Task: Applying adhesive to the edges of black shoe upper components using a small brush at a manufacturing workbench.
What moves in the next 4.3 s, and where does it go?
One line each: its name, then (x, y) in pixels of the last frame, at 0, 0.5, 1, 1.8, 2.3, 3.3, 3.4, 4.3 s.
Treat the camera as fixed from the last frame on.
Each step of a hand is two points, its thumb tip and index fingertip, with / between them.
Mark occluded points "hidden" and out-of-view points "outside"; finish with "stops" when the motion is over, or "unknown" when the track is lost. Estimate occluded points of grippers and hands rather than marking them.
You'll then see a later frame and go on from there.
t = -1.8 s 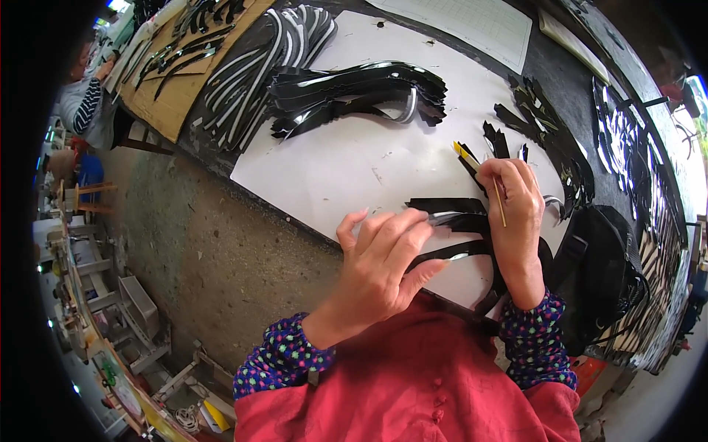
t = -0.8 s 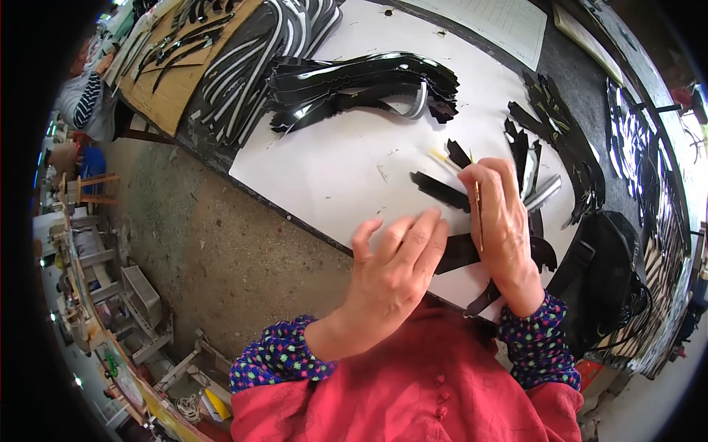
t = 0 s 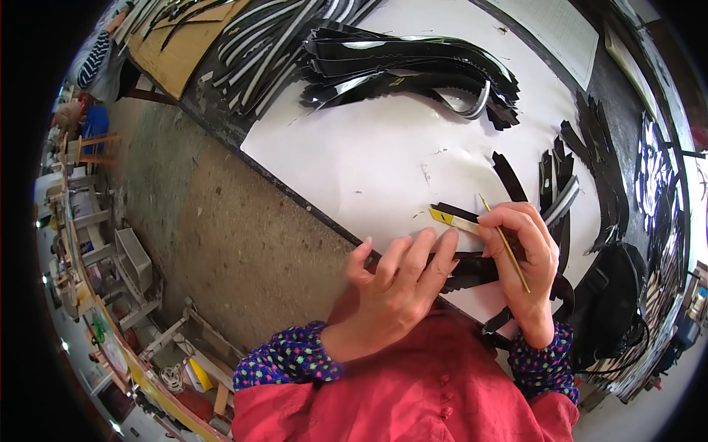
thin gold applicator stick: (506, 244) (506, 243) (506, 243) (518, 252) (514, 230) (504, 233) (503, 241) (527, 225)
yellow-tipped template strip: (459, 223) (464, 221) (464, 219) (470, 221) (460, 212) (469, 216) (464, 212) (508, 161)
black shoe upper strip: (459, 213) (465, 213) (464, 211) (474, 215) (460, 206) (465, 210) (464, 207) (531, 165)
left hand: (439, 265)/(445, 236) (431, 261)/(447, 240) (436, 260)/(450, 240) (435, 258)/(454, 222) (432, 254)/(455, 224) (438, 251)/(459, 220) (437, 250)/(454, 215) (445, 253)/(469, 235)
right hand: (484, 231)/(484, 219) (486, 228)/(488, 217) (487, 228)/(490, 217) (503, 232)/(508, 219) (470, 214)/(464, 214) (486, 228)/(486, 211) (489, 225)/(488, 214) (522, 208)/(519, 188)

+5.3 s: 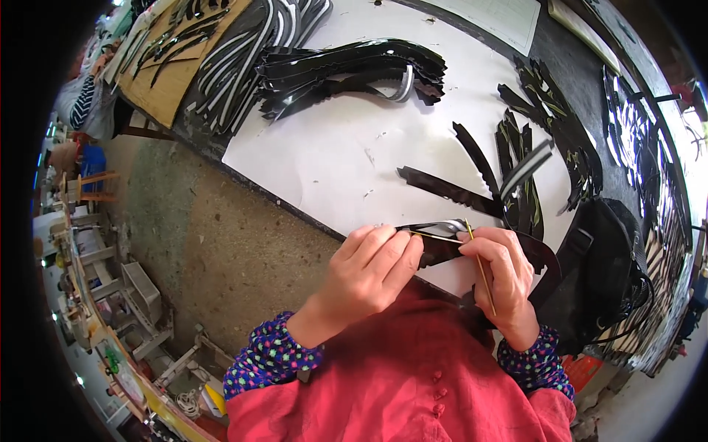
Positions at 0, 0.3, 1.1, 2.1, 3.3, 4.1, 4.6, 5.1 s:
thin gold applicator stick: (481, 269) (489, 254) (521, 228) (506, 229) (529, 206) (499, 199) (506, 226) (491, 216)
yellow-tipped template strip: (436, 236) (444, 222) (469, 192) (469, 182) (510, 149) (487, 150) (458, 184) (446, 181)
black shoe upper strip: (448, 190) (448, 190) (448, 190) (448, 190) (460, 200) (436, 176) stops
black shoe upper strip: hidden hidden hidden hidden hidden (462, 207) (454, 200) (441, 199)
left hand: (404, 254)/(413, 236) (420, 246)/(426, 222) (411, 234)/(425, 205) (448, 221)/(440, 190) (409, 193)/(422, 167) (431, 210)/(439, 194) (423, 218)/(437, 195) (396, 222)/(413, 206)
right hand: (475, 250)/(472, 239) (477, 233)/(477, 226) (497, 204)/(497, 198) (499, 207)/(496, 195) (527, 177)/(527, 160) (498, 187)/(497, 160) (495, 199)/(489, 186) (484, 199)/(472, 185)

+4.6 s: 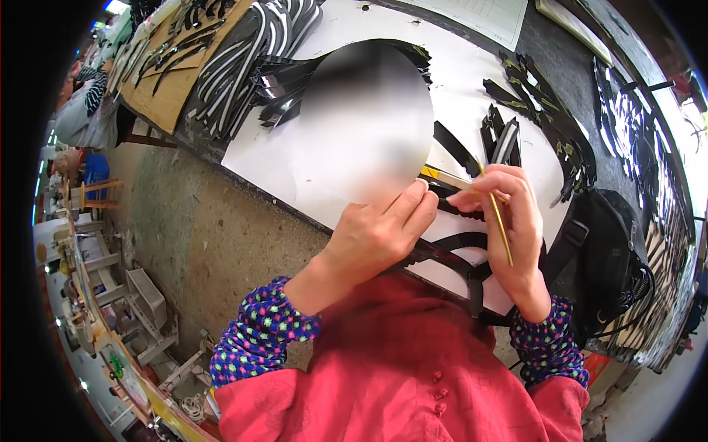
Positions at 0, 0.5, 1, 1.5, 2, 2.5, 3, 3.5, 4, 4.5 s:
thin gold applicator stick: (498, 219) (483, 209) (490, 209) (477, 219) (466, 222) (466, 222) (464, 222) (463, 221) (463, 221) (468, 225)
yellow-tipped template strip: (448, 179) (437, 177) (444, 180) (426, 200) stops
black shoe upper strip: (445, 196) (432, 195) (422, 196) (423, 192) stops
left hand: (416, 214)/(429, 191) (389, 219)/(405, 203) (384, 238)/(412, 207) (386, 242)/(403, 209) (387, 240)/(404, 208) (390, 240)/(405, 209) (388, 243)/(403, 202) (386, 246)/(403, 205) (384, 244)/(403, 205) (388, 238)/(415, 206)
right hand: (486, 193)/(478, 180) (475, 193)/(462, 180) (479, 191)/(469, 181) (460, 202)/(451, 195) (458, 205)/(449, 193) (456, 206)/(448, 193) (454, 205)/(448, 192) (454, 204)/(447, 190) (454, 206)/(446, 191) (460, 209)/(452, 199)

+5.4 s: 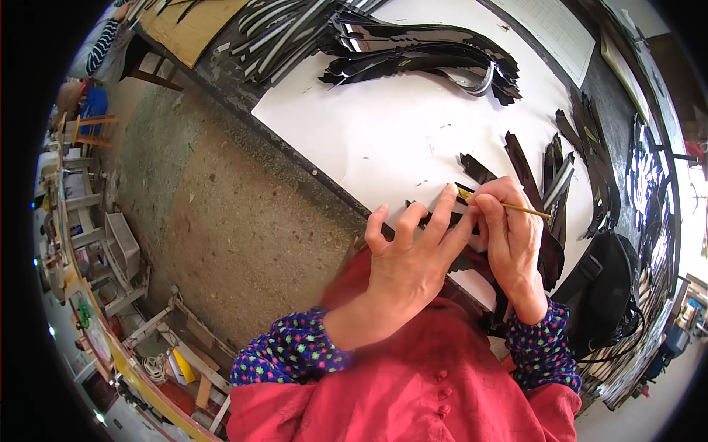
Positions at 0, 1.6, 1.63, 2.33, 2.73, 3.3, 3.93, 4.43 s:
thin gold applicator stick: (515, 209) (513, 221) (513, 220) (502, 241) (503, 239) (514, 248) (532, 252) (511, 229)
yellow-tipped template strip: (466, 197) (482, 179) (482, 180) (464, 219) (466, 219) (467, 218) (470, 220) (458, 215)
black shoe upper strip: (467, 189) (493, 171) (493, 170) (503, 181) stops
black shoe upper strip: (457, 223) (479, 221) (480, 221) (466, 212) (465, 211) (471, 211) (471, 212) (459, 208)
left hand: (435, 239)/(465, 211) (463, 267)/(454, 219) (464, 268)/(454, 219) (453, 271)/(446, 232) (455, 270)/(448, 233) (454, 270)/(453, 226) (450, 266)/(459, 223) (451, 267)/(457, 229)
right hand: (477, 195)/(474, 195) (512, 201)/(508, 188) (511, 201)/(509, 187) (494, 226)/(485, 217) (494, 224)/(488, 215) (501, 234)/(502, 224) (500, 235)/(500, 225) (469, 216)/(466, 215)

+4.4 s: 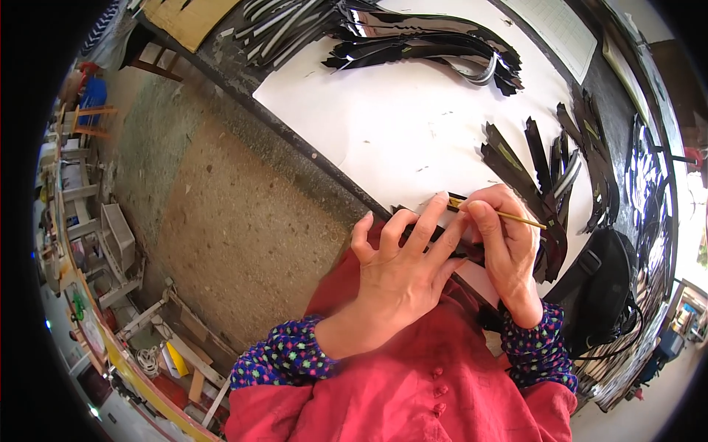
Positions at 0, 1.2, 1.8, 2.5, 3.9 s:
thin gold applicator stick: (511, 218) (502, 233) (531, 227) (490, 239) (489, 255)
yellow-tipped template strip: (457, 204) (467, 199) (500, 182) (456, 197) (459, 207)
black shoe upper strip: (458, 198) (468, 192) (492, 182) stops
black shoe upper strip: (467, 250) (467, 250) (458, 218) (462, 198) (464, 203)
left hand: (449, 258)/(457, 219) (459, 258)/(471, 211) (465, 281)/(474, 242) (437, 244)/(442, 211) (428, 232)/(444, 204)
right hand: (469, 204)/(466, 203) (492, 220)/(489, 203) (514, 205)/(518, 200) (472, 226)/(473, 214) (477, 242)/(482, 223)

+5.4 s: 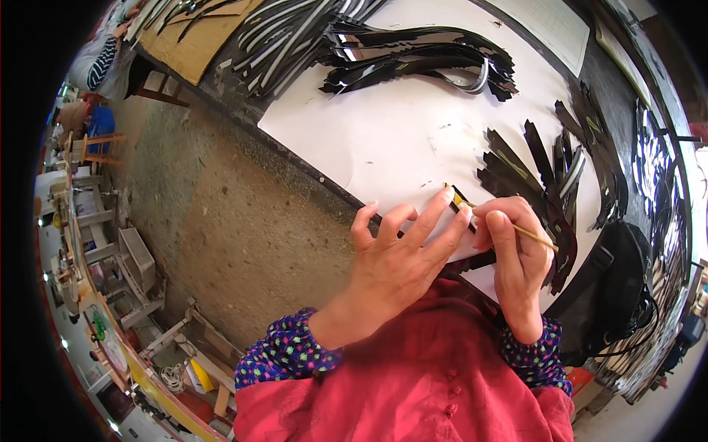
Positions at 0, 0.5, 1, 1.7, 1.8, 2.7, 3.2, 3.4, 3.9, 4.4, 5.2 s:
thin gold applicator stick: (520, 230) (512, 219) (516, 240) (527, 237) (522, 239) (474, 235) (479, 237) (494, 247) (495, 248) (487, 223) (478, 223)
yellow-tipped template strip: (464, 206) (463, 202) (466, 203) (497, 196) (489, 197) (433, 219) (439, 219) (444, 220) (443, 219) (430, 213) (437, 212)
black shoe upper strip: (461, 199) (459, 195) (464, 204) (517, 188) stops
black shoe upper strip: (471, 263) (471, 263) (471, 263) (481, 239) (480, 236) (434, 225) (439, 226) (444, 226) (448, 226) (430, 209) (434, 206)
left hand: (439, 243)/(459, 216) (441, 245)/(460, 220) (442, 242)/(463, 214) (440, 257)/(453, 241) (440, 255)/(453, 237) (413, 259)/(421, 230) (418, 258)/(423, 231) (417, 257)/(423, 232) (404, 254)/(437, 225) (403, 255)/(437, 225) (409, 257)/(438, 232)
right hand: (486, 213)/(478, 213) (474, 202)/(471, 206) (486, 215)/(484, 207) (521, 213)/(523, 204) (515, 217)/(516, 208) (460, 224)/(454, 212) (464, 224)/(460, 213) (479, 233)/(477, 218) (481, 237)/(481, 221) (447, 219)/(439, 215) (436, 218)/(433, 217)

